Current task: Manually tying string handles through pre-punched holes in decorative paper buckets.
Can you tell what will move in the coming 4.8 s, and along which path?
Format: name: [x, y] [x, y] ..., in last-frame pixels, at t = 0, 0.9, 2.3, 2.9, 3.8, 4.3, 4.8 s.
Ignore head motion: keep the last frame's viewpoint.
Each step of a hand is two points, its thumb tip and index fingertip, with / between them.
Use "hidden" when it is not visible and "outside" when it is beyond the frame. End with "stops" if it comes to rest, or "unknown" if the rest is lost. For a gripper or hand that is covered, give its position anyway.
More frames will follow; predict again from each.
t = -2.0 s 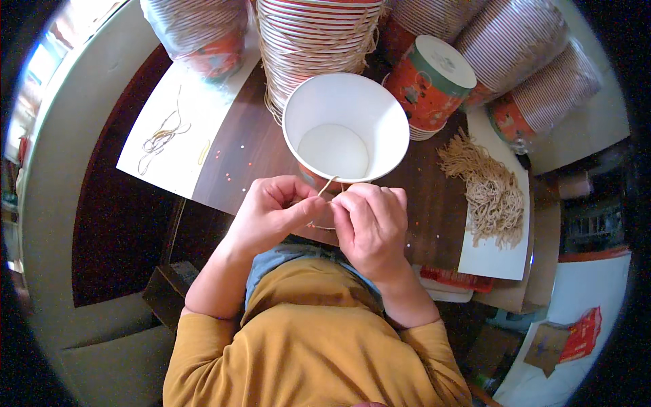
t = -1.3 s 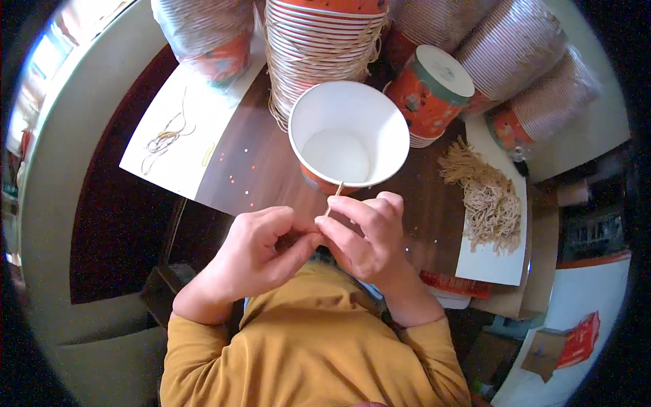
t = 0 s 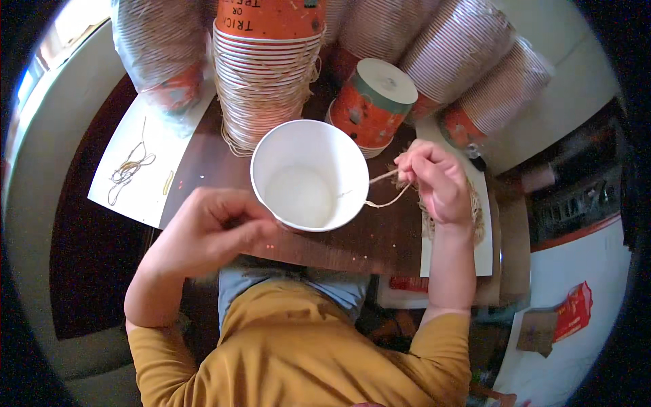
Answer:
orange paper bucket with white interior: [309, 176] [299, 174] [312, 179] [310, 200] [342, 213] stops
tan string handle: [384, 183] [281, 192] [365, 201] [360, 228] [395, 217] hidden hidden
left hand: [276, 234]/[272, 234] [270, 194]/[274, 203] [265, 146]/[263, 140] [274, 154]/[264, 154] [295, 190]/[291, 166] [298, 192]/[304, 177] [298, 200]/[305, 186]
right hand: [410, 166]/[402, 175] [292, 189]/[291, 185] [300, 133]/[303, 131] [313, 153]/[316, 150] [311, 161]/[312, 161] [318, 175]/[308, 181] [314, 187]/[302, 186]

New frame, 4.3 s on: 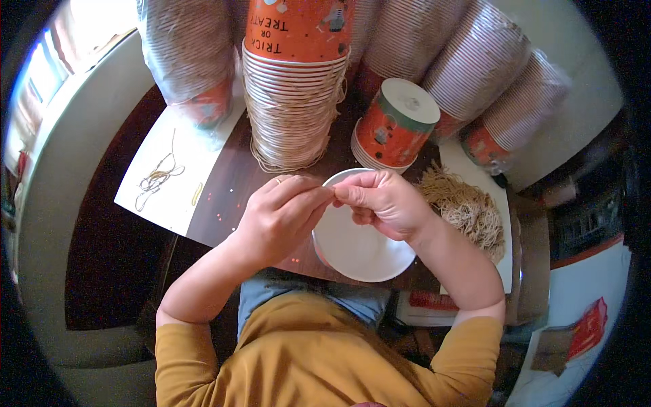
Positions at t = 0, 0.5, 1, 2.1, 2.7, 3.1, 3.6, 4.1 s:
orange paper bucket with white interior: [363, 228] [367, 228] [364, 226] [363, 229] [367, 226] [365, 223] [368, 203] [371, 210]
tan string handle: hidden hidden hidden [401, 205] [404, 204] [397, 206] [396, 179] [401, 182]
left hand: [322, 204]/[328, 190] [321, 212]/[329, 198] [320, 206]/[324, 196] [302, 211]/[309, 200] [305, 217]/[306, 211] [293, 233]/[295, 233] [320, 226]/[325, 224] [321, 252]/[325, 251]
right hand: [341, 188]/[332, 194] [337, 200]/[326, 199] [334, 195]/[325, 197] [326, 210]/[327, 213] [321, 209]/[321, 210] [318, 272]/[324, 204] [335, 257]/[341, 243] [320, 257]/[329, 245]

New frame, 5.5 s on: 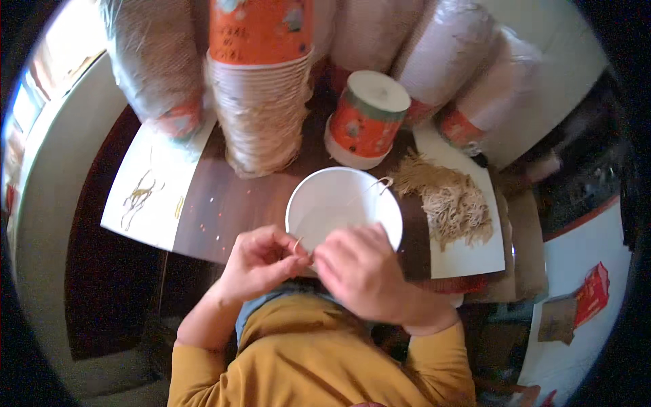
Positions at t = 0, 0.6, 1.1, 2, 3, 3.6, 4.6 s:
orange paper bucket with white interior: [343, 216] [374, 206] [350, 195] [324, 182] [304, 174] stops
tan string handle: [356, 198] [351, 230] [335, 214] [324, 189] [297, 189] stops
left hand: [302, 260]/[300, 253] [333, 254]/[336, 246] [319, 250]/[320, 245] [316, 234]/[315, 234] [304, 235]/[303, 228] [305, 238]/[304, 232] [293, 238]/[294, 241]
right hand: [322, 262]/[329, 260] [350, 259]/[354, 255] [335, 251]/[336, 246] [327, 238]/[322, 229] [323, 229]/[309, 225] [324, 224]/[311, 224] [323, 228]/[311, 234]

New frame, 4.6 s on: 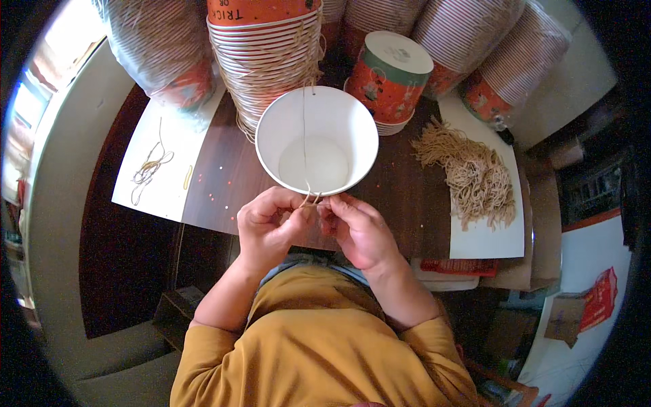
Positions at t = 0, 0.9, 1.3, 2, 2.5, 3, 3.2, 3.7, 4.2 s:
orange paper bucket with white interior: [316, 141] [308, 153] [316, 157] [194, 26] outside outside outside stops
tan string handle: [306, 158] [305, 167] [310, 155] [387, 182] [347, 74] [330, 38] [326, 30] stops
orange paper bucket with white interior: [388, 76] [388, 76] [388, 76] [388, 76] [388, 76] [388, 76] [389, 74] [393, 65] [446, 31]
short stack of orange paper buckets: [382, 116] [382, 116] [382, 116] [382, 116] [382, 116] [382, 116] [382, 116] [374, 97] [382, 97]
left hand: [302, 207]/[303, 210] [296, 218]/[292, 217] [279, 224]/[282, 226] [135, 134]/[173, 37] outside [260, 13]/outside [255, 85]/[214, 50] [360, 112]/[344, 105] [363, 109]/[365, 103]
right hand: [335, 197]/[322, 203] [309, 220]/[315, 208] [319, 224]/[322, 209] [376, 105]/[376, 10] outside [312, 1]/outside [386, 46]/[394, 30] [415, 45]/[422, 43] [476, 16]/[485, 19]

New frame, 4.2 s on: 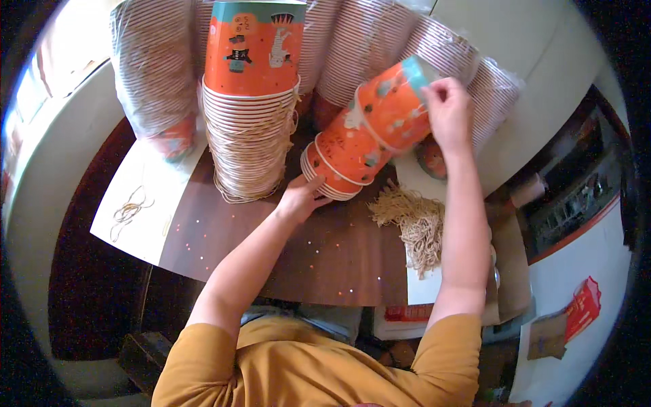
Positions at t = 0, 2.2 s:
orange paper bucket with white interior: [397, 104] [292, 217]
left hand: [323, 173]/[326, 168] [364, 272]/[362, 222]
right hand: [425, 86]/[433, 88] [489, 130]/[472, 131]

